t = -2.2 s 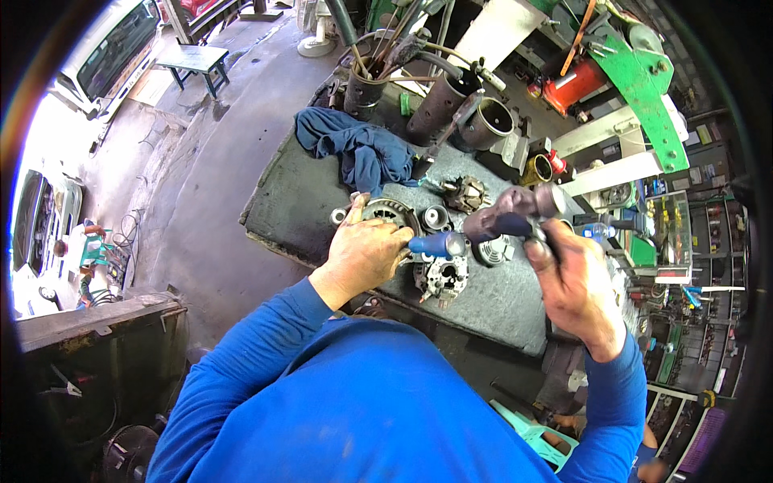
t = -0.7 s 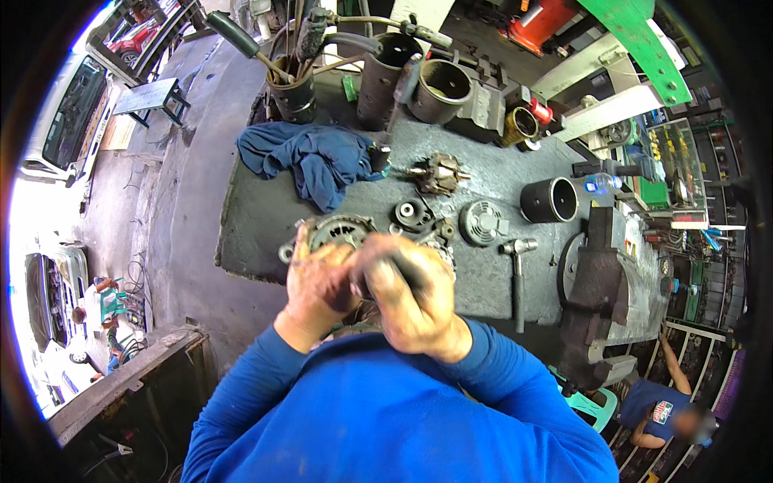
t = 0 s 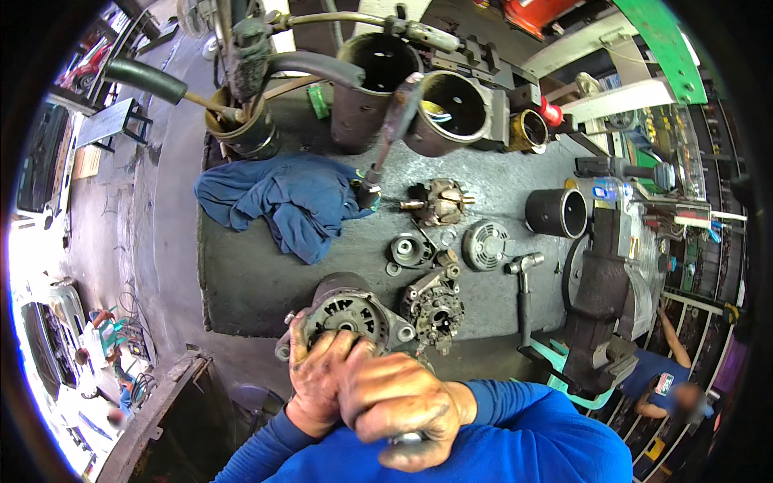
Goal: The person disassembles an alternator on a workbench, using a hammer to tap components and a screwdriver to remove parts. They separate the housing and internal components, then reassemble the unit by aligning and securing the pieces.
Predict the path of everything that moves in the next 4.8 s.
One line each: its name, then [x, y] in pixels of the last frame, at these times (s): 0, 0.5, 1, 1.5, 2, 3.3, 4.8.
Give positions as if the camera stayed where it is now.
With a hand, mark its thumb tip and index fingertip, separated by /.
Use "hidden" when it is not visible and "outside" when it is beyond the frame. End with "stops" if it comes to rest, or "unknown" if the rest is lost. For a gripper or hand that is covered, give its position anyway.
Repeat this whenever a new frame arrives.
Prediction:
blue-handled screwdriver: [393, 423] [379, 430] [383, 403] [370, 399] [357, 396] [363, 379] [555, 387]
slotted alternator housing with mounting ears: [345, 330] [373, 319] hidden hidden hidden [345, 302] [336, 341]
left hand: [366, 356]/[364, 344] [359, 366]/[332, 319] [344, 341]/[337, 313] [344, 331]/[340, 302] [342, 326]/[334, 293] [323, 317]/[309, 287] [426, 338]/[424, 319]
right hand: [375, 457]/[366, 440] [356, 432]/[339, 408] [356, 448]/[346, 399] [345, 399]/[358, 374] [340, 408]/[355, 377] [338, 418]/[347, 361] [626, 390]/[589, 390]

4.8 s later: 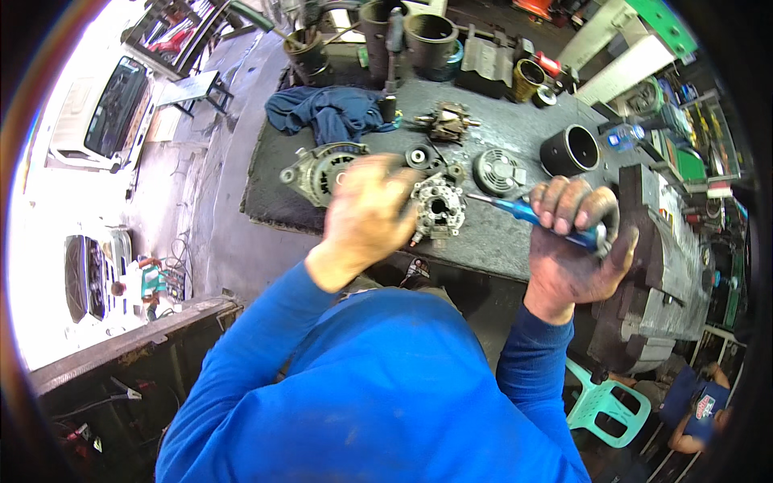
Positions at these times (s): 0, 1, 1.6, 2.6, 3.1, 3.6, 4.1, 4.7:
ball-peen hammer: [541, 226] [541, 226] [541, 226] [539, 211] [554, 213] [468, 32] [472, 96] [547, 206]
blue-handled screwdriver: [531, 214] [350, 131] [370, 152] [366, 140] [386, 143] [398, 144] [392, 144] [334, 151]
slotted alternator housing with mounting ears: [331, 175] [362, 179] [363, 187] [350, 188] [357, 188] [359, 189] [357, 187] [347, 188]
left hand: [414, 204]/[409, 173] [348, 175]/[358, 163] [353, 178]/[369, 161] [363, 175]/[364, 158] [370, 177]/[366, 158] [373, 179]/[372, 163] [371, 180]/[361, 164] [353, 178]/[348, 169]
right hand: [637, 235]/[581, 226] [357, 67]/[352, 103] [346, 100]/[360, 137] [519, 190]/[538, 194] [546, 194]/[548, 203] [448, 63]/[461, 75] [456, 117]/[477, 114] [536, 187]/[549, 187]

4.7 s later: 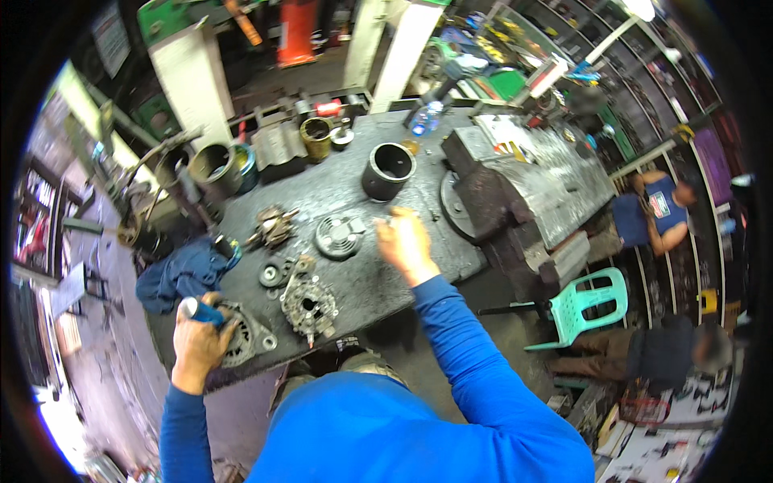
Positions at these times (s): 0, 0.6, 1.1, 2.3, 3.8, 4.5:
ball-peen hammer: [394, 232] [406, 253] stops
blue-handled screwdriver: [207, 314] [201, 302] hidden hidden [213, 276] [212, 272]
left hand: [234, 326]/[226, 320] [239, 330]/[230, 299] [215, 309]/[216, 288] [245, 317]/[235, 279] [240, 307]/[231, 283] [243, 313]/[233, 291]
right hand: [373, 227]/[385, 216] [178, 297]/[186, 294] [178, 283]/[185, 285] [194, 315]/[199, 278] [189, 304]/[201, 251] [196, 279]/[219, 247]

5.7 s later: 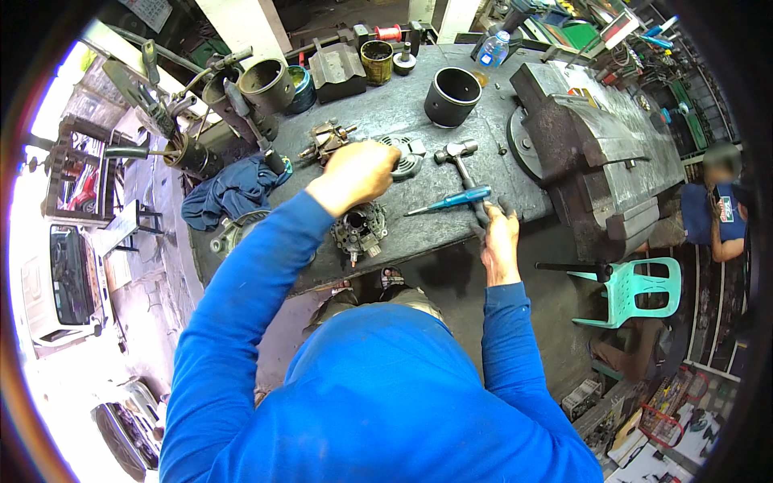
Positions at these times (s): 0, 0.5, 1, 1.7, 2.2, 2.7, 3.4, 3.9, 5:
blue-handled screwdriver: [457, 199] [457, 199] [457, 199] [457, 199] [457, 199] [457, 199] [457, 182] [238, 221] [247, 221]
slotted alternator housing with mounting ears: [245, 237] [245, 237] [245, 237] [245, 237] [245, 237] [245, 237] [271, 245] [271, 241] [279, 238]

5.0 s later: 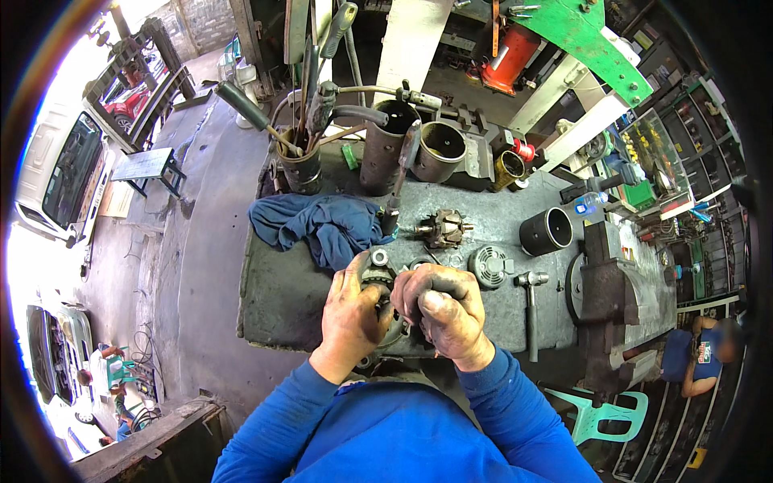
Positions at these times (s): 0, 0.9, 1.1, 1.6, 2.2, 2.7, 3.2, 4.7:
ball-peen hammer: [531, 307] [531, 307] [538, 284] [548, 292] [513, 293] [540, 307] stops
blue-handled screwdriver: [423, 304] [391, 305] [370, 299] [385, 294] [406, 288] [376, 292] hidden [364, 322]
slotted alternator housing with mounting ears: [377, 304] [387, 293] [381, 310] [382, 312] [386, 305] [379, 308] [391, 284] [400, 286]
left hand: [389, 305]/[382, 292] [387, 307]/[387, 285] [386, 301]/[379, 290] [385, 304]/[383, 284] [390, 304]/[388, 290] [386, 302]/[382, 283] [396, 301]/[380, 275] [394, 316]/[399, 292]
right hand: [427, 296]/[410, 311] [403, 312]/[404, 280] [520, 283]/[536, 279] [539, 296]/[538, 306] [507, 312]/[535, 297] [539, 304]/[546, 303] [369, 289]/[364, 272] [364, 328]/[363, 312]

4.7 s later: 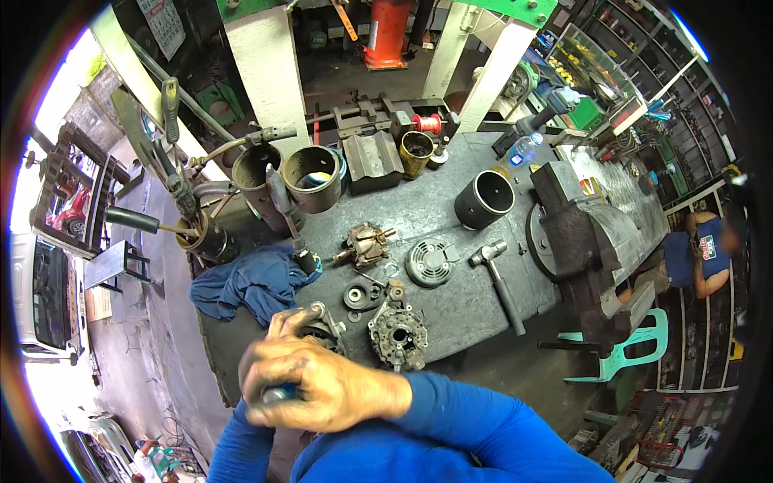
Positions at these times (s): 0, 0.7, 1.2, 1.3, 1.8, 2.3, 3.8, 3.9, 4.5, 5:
blue-handled screwdriver: [278, 392] [298, 400] [288, 396] [286, 396] [276, 391] [272, 378] [307, 441] [358, 417] [512, 369] [516, 360]
slotted alternator housing with mounting ears: [316, 337] hidden hidden hidden hidden hidden [308, 338] [306, 330] [306, 351] [306, 351]
left hand: [321, 366]/[319, 342] [309, 355]/[302, 329] [318, 349]/[304, 328] [322, 358]/[309, 337] [319, 360]/[301, 332] [324, 366]/[307, 334] [326, 362]/[310, 335] [319, 355]/[305, 335] [410, 316]/[408, 304] [411, 339]/[412, 318]
right hand: [259, 412]/[262, 393] [304, 395]/[266, 357] [314, 388]/[282, 355] [304, 400]/[272, 364] [295, 411]/[290, 362] [289, 395]/[276, 361] [292, 463]/[277, 428] [327, 449]/[315, 414] [529, 339]/[511, 344] [532, 325]/[518, 332]

